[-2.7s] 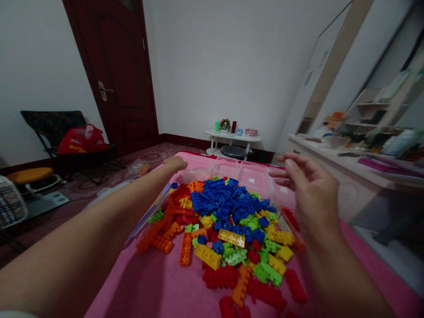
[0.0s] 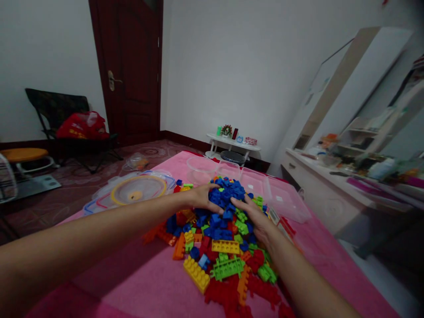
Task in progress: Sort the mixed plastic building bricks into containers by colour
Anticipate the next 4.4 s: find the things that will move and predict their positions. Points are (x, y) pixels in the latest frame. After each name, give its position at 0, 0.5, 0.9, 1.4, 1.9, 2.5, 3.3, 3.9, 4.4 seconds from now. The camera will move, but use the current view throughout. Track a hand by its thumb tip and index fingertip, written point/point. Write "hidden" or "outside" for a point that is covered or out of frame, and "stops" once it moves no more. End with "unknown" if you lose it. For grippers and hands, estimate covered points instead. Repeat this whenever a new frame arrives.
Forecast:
pile of mixed plastic bricks: (222, 234) (223, 236) (226, 229) (222, 232) (226, 233) (225, 236) (220, 226) (226, 228) (221, 221)
right hand: (233, 197)/(231, 191) (261, 259)/(258, 215) (244, 263)/(247, 221) (243, 202)/(240, 196) (230, 182)/(233, 181) (233, 197)/(229, 193) (230, 260)/(232, 223) (261, 236)/(262, 213) (300, 251)/(284, 227)

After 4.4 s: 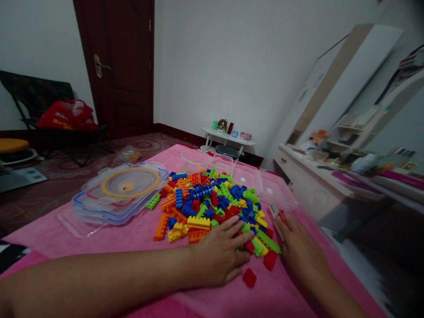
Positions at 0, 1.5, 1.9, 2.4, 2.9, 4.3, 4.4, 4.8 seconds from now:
pile of mixed plastic bricks: (213, 210) (202, 210) (221, 208) stops
long orange brick: (287, 239) (287, 239) (287, 239) (287, 239) (287, 239) (296, 232) (300, 228) (267, 190)
left hand: (246, 276)/(252, 261) (227, 188)/(230, 184) (225, 185)/(228, 183) (226, 186)/(230, 187) (246, 202)/(249, 200) (245, 233)/(254, 223) stops
right hand: (285, 236)/(272, 215) (224, 203)/(217, 198) (228, 223)/(218, 209) (275, 189)/(271, 187) (284, 215)/(277, 206) (292, 233)/(282, 223) (296, 227)/(286, 217) (263, 194)/(261, 188)

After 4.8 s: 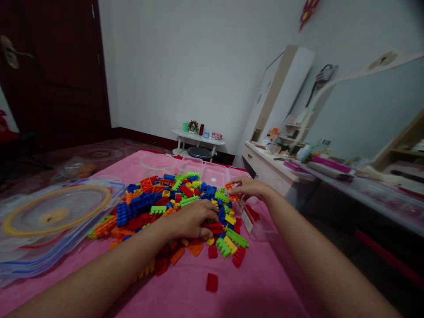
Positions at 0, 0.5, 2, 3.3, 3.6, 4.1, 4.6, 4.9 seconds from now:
long orange brick: (231, 187) (208, 173) stops
small red brick: hidden hidden hidden (252, 208) (250, 186) hidden hidden hidden
red brick: hidden hidden hidden hidden hidden (208, 189) (255, 216) (255, 216)
left hand: (212, 237)/(220, 225) (207, 201)/(211, 200) (195, 194)/(193, 192) (195, 196)/(193, 195) (196, 196)/(195, 194) (204, 190)/(204, 178) (201, 201)/(205, 197) (199, 203)/(204, 198)
right hand: (227, 192)/(226, 187) (207, 180)/(205, 178) (251, 199)/(250, 199) (251, 205)/(249, 205) (247, 193)/(246, 193) (203, 194)/(199, 187) (248, 187)/(249, 184) (213, 211)/(211, 200)

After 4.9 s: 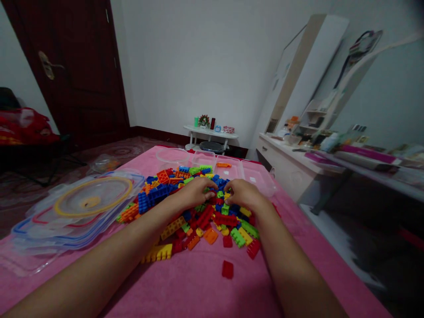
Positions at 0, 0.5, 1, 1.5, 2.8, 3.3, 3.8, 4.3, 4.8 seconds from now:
square orange studded brick: hidden hidden hidden hidden (213, 172) (234, 174) (234, 182) (235, 161) (220, 166)
yellow brick: hidden hidden hidden (241, 186) (215, 186) (236, 187) (239, 193) (231, 170) (224, 172)
left hand: (214, 195)/(218, 190) (214, 195)/(218, 190) (181, 167)/(181, 161) (183, 167)/(179, 167) (211, 170)/(209, 164) (202, 174)/(202, 174) (201, 176)/(202, 176) (201, 176)/(202, 176) (204, 194)/(210, 188)
right hand: (228, 203)/(226, 192) (246, 182)/(247, 183) (252, 210)/(244, 199) (238, 189)/(235, 186) (216, 177)/(215, 174) (237, 179)/(238, 178) (237, 186)/(238, 185) (239, 170)/(243, 161) (234, 170)/(234, 166)

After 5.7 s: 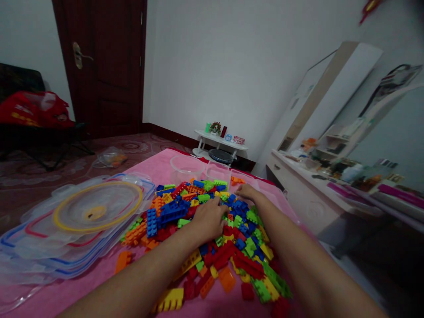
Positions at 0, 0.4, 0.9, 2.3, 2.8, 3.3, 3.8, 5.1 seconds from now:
short yellow brick: hidden hidden hidden hidden hidden (275, 219) (270, 207) (270, 207)

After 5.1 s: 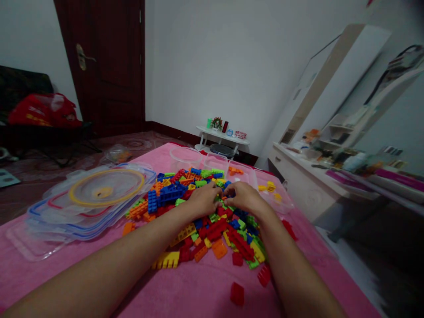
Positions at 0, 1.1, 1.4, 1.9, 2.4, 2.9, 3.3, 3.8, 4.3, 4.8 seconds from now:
square orange brick: (219, 249) hidden hidden (241, 190) hidden hidden hidden hidden hidden hidden
left hand: (221, 203)/(221, 196) (199, 175)/(201, 173) (195, 179)/(196, 173) (194, 179)/(196, 175) (194, 180)/(196, 176) (189, 182)/(187, 179) (200, 176)/(200, 174) (200, 175)/(202, 172) (210, 186)/(212, 183) (203, 185)/(202, 178)
right hand: (226, 201)/(224, 196) (214, 236)/(212, 234) (227, 219)/(221, 222) (244, 193)/(241, 189) (277, 182)/(280, 174) (247, 187)/(244, 182) (223, 200)/(219, 187) (216, 206)/(212, 201) (222, 211)/(223, 216) (221, 211)/(222, 216)

